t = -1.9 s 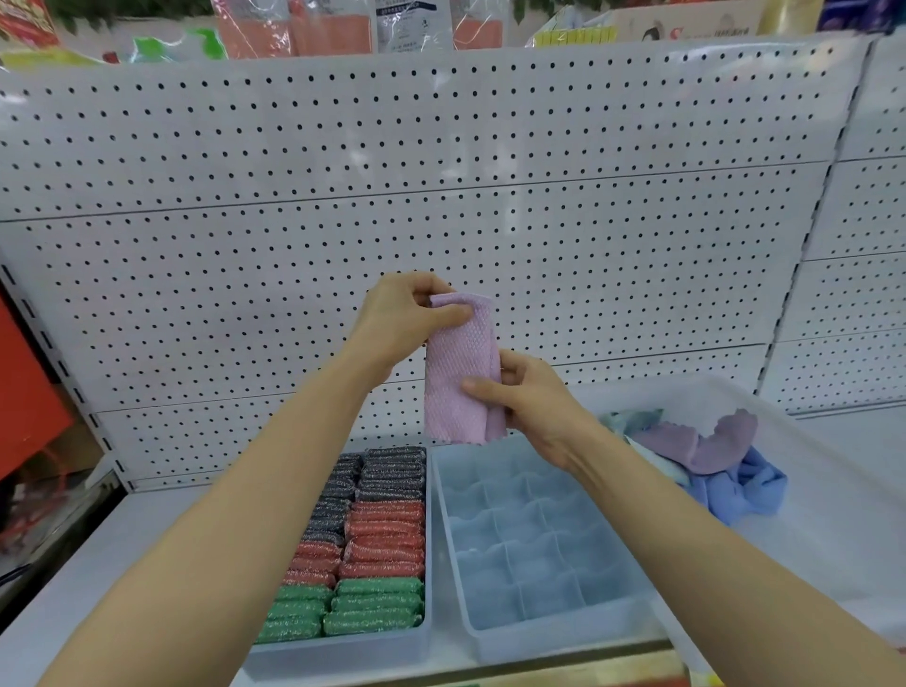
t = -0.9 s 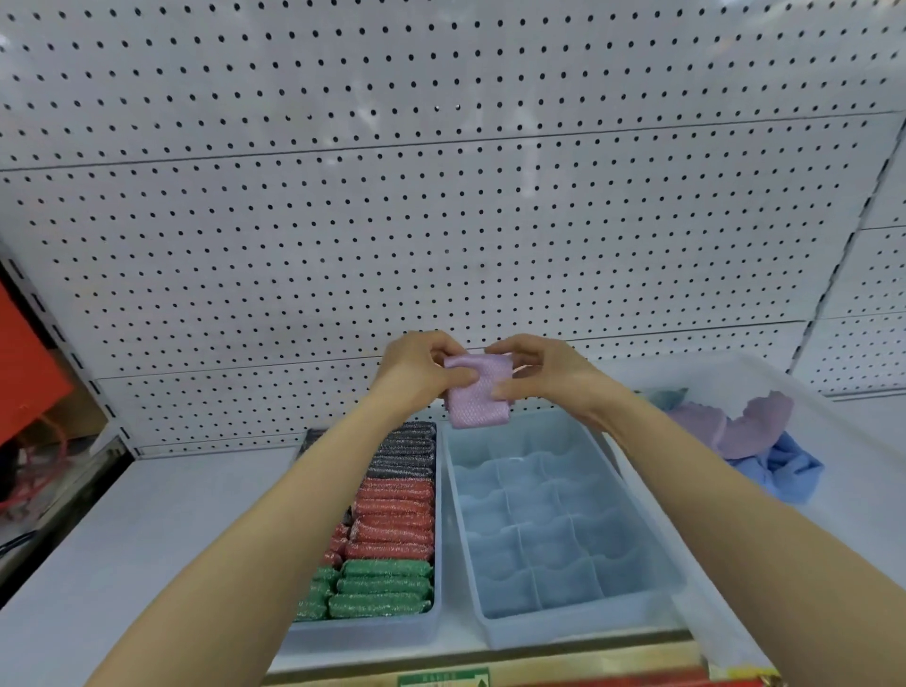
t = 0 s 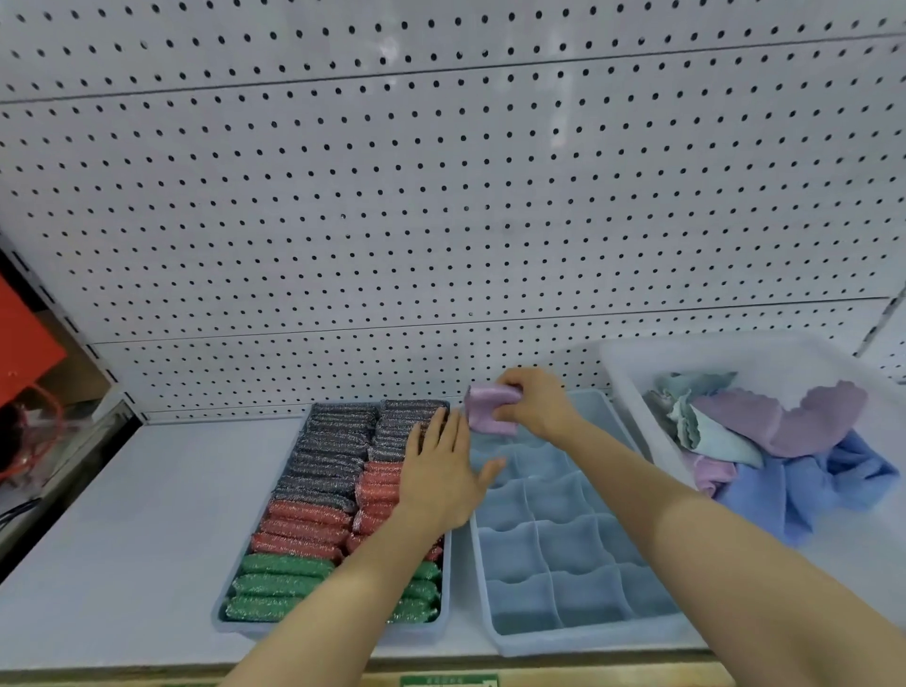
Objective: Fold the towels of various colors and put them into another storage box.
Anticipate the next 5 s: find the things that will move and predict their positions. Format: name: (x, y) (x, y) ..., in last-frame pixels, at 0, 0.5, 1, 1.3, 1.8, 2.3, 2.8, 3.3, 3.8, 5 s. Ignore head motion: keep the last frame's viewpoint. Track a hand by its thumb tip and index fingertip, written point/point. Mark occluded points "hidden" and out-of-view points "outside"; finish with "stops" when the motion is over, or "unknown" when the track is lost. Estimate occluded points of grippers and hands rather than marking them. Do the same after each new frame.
lilac towel: (490, 408) (468, 422) (474, 429) (481, 432) stops
lilac towel: (783, 421) (783, 421) (783, 421) (783, 421) (783, 421) (828, 421) (770, 359) (653, 312) (603, 312) (533, 360)
left hand: (500, 453)/(461, 405) (500, 461)/(436, 394) (492, 479)/(463, 405) (502, 462)/(466, 395) (712, 404)/(697, 360) (771, 433)/(762, 422) (786, 292)/(783, 308) (642, 249)/(660, 248) (592, 231)/(590, 234) (516, 369)/(522, 338)
right hand: (506, 415)/(502, 404) (484, 424)/(476, 419) (463, 445)/(469, 431) (496, 434)/(503, 387) (763, 419)/(792, 365) (903, 395)/outside (866, 291)/(836, 294) (700, 251)/(691, 243) (587, 303)/(587, 273) (534, 369)/(537, 350)

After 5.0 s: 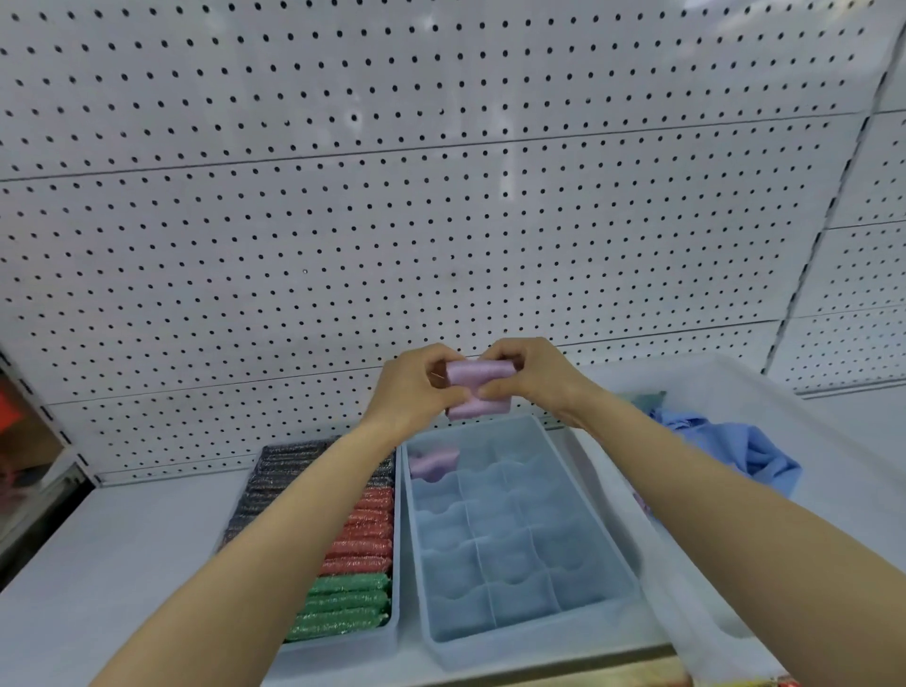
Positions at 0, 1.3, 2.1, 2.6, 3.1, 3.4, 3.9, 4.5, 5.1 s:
lilac towel: (478, 387) (477, 452) (496, 457) stops
light pinkish-purple towel: (650, 489) (650, 489) (650, 489) (650, 489) (664, 475) (673, 467) (645, 374) (600, 314) (600, 348)
left hand: (465, 397)/(469, 369) (451, 456)/(449, 454) (532, 421)/(531, 397) (659, 462)/(658, 463) (659, 463)/(652, 460) (667, 438)/(665, 435) (670, 298)/(669, 304) (623, 226)/(615, 236) (581, 326)/(595, 306)
right hand: (481, 396)/(483, 379) (501, 461)/(497, 453) (556, 401)/(556, 368) (700, 417)/(694, 381) (722, 432)/(711, 403) (724, 431)/(714, 402) (688, 344)/(694, 295) (594, 296)/(589, 266) (579, 300)/(557, 291)

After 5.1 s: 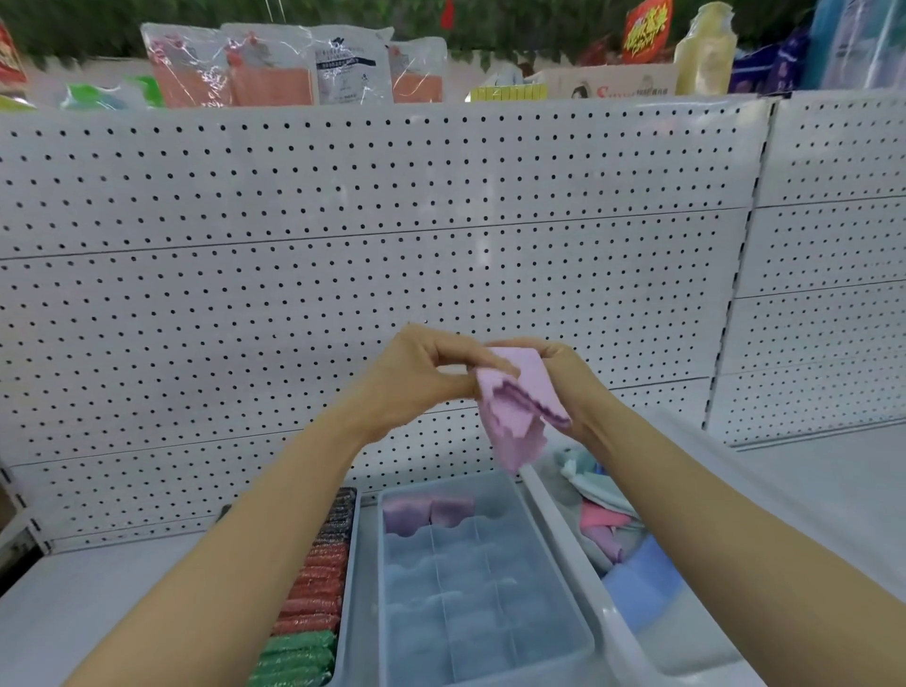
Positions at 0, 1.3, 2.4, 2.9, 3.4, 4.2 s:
light pinkish-purple towel: (518, 404) (466, 409) (435, 422) (436, 415) (471, 399) (454, 387)
left hand: (495, 386)/(507, 369) (449, 379)/(435, 349) (436, 340)/(443, 339) (450, 317)/(437, 318) (449, 392)/(452, 381) (459, 296)/(446, 308)
right hand: (506, 363)/(485, 355) (479, 396)/(483, 356) (468, 364)/(451, 355) (444, 366)/(448, 358) (474, 332)/(462, 324) (441, 394)/(440, 380)

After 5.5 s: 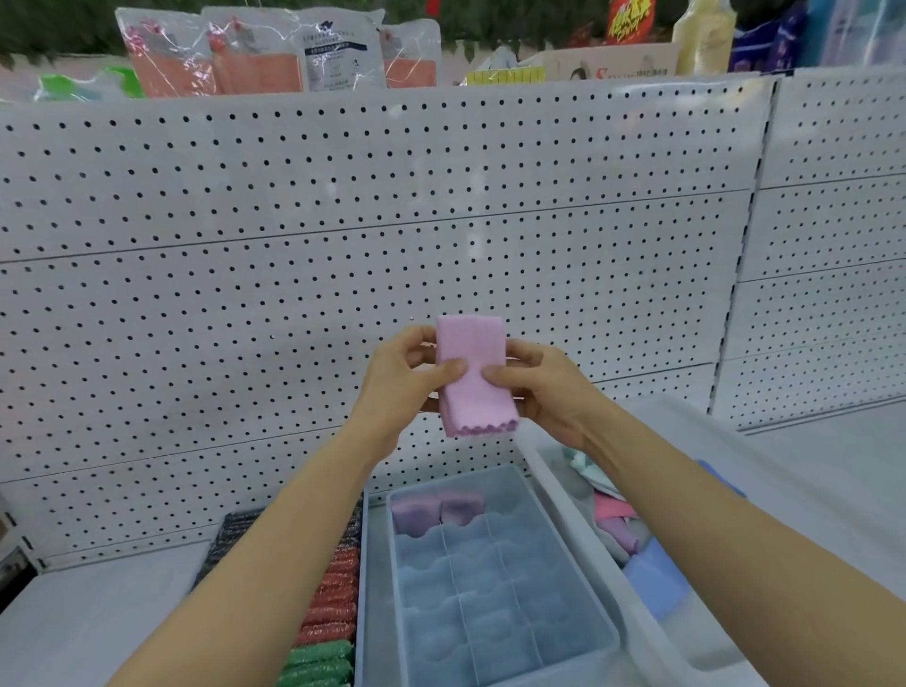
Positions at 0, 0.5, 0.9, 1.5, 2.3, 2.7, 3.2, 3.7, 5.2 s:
light pinkish-purple towel: (474, 374) (473, 401) (468, 430) (486, 475) (488, 501) (507, 494) stops
light pinkish-purple towel: (620, 534) (620, 534) (620, 534) (620, 534) (620, 534) (620, 534) (620, 534) (644, 503) (474, 390)
left hand: (462, 363)/(455, 346) (442, 378)/(466, 361) (466, 435)/(432, 432) (470, 508)/(466, 470) (469, 503)/(470, 495) (481, 475)/(480, 462) (603, 495)/(610, 489) (636, 477)/(633, 478) (482, 390)/(483, 359)
right hand: (484, 378)/(475, 355) (481, 395)/(469, 371) (469, 438)/(461, 417) (499, 468)/(490, 467) (500, 494)/(498, 497) (499, 458)/(499, 450) (630, 441)/(628, 429) (664, 426)/(659, 411) (485, 390)/(462, 368)

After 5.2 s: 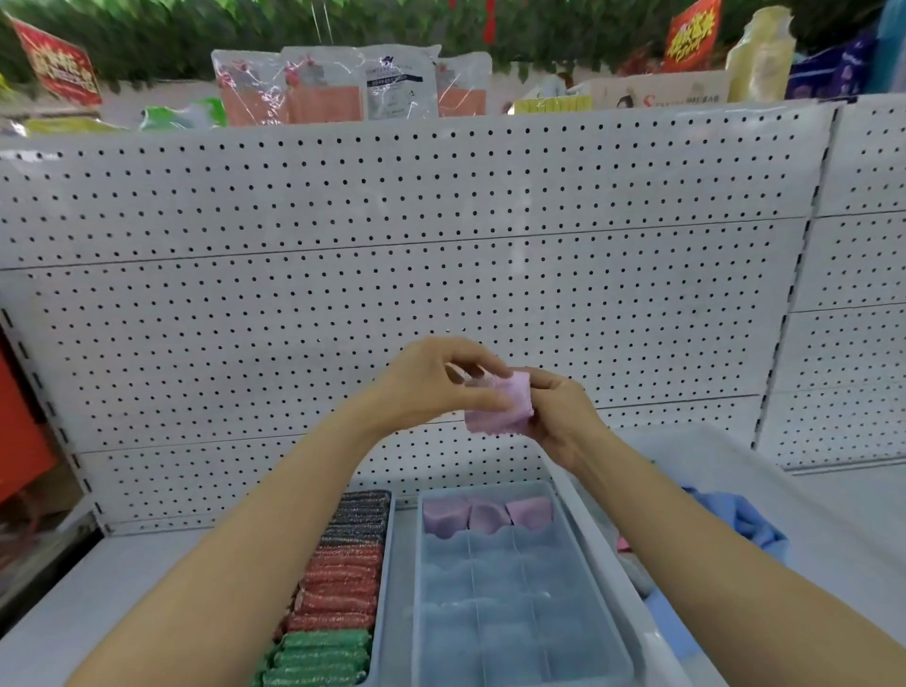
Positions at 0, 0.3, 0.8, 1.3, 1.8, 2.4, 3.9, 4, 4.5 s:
light pinkish-purple towel: (500, 402) (482, 405) (461, 443) (450, 517) (439, 545) (446, 546) stops
bright pink towel: (623, 543) (623, 543) (623, 543) (623, 543) (623, 543) (623, 543) (650, 469) (659, 440) (609, 395)
left hand: (507, 403)/(510, 374) (483, 415)/(478, 391) (462, 449)/(452, 432) (439, 533)/(439, 493) (452, 538)/(429, 526) (475, 494)/(464, 478) (649, 417)/(635, 422) (646, 376)/(641, 378) (614, 354)/(623, 344)
right hand: (511, 404)/(491, 381) (503, 405)/(485, 381) (470, 466)/(466, 445) (464, 533)/(466, 520) (440, 550)/(449, 553) (490, 501)/(488, 489) (672, 438)/(676, 411) (653, 423)/(659, 396) (588, 369)/(583, 365)

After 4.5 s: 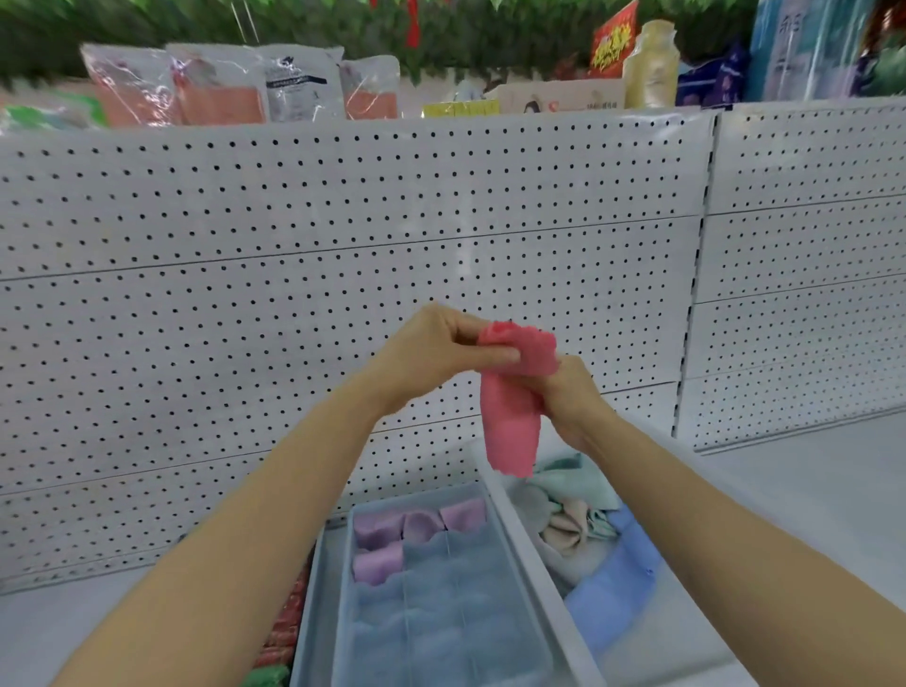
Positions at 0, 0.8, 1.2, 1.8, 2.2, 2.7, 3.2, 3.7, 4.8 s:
bright pink towel: (512, 395) (427, 392) (420, 383) (400, 430) (403, 436) (420, 532) (411, 554) (412, 545) hidden
left hand: (513, 355)/(522, 344) (420, 376)/(419, 372) (407, 372)/(407, 365) (372, 408)/(391, 400) (396, 443)/(393, 425) (385, 562)/(392, 537) (377, 566)/(384, 560) (382, 554)/(399, 536) (553, 533)/(560, 524)
right hand: (501, 369)/(497, 366) (444, 351)/(426, 339) (417, 387)/(419, 365) (412, 412)/(407, 400) (412, 437)/(403, 415) (433, 527)/(422, 522) (420, 555)/(409, 560) (426, 543)/(409, 531) (575, 456)/(569, 420)

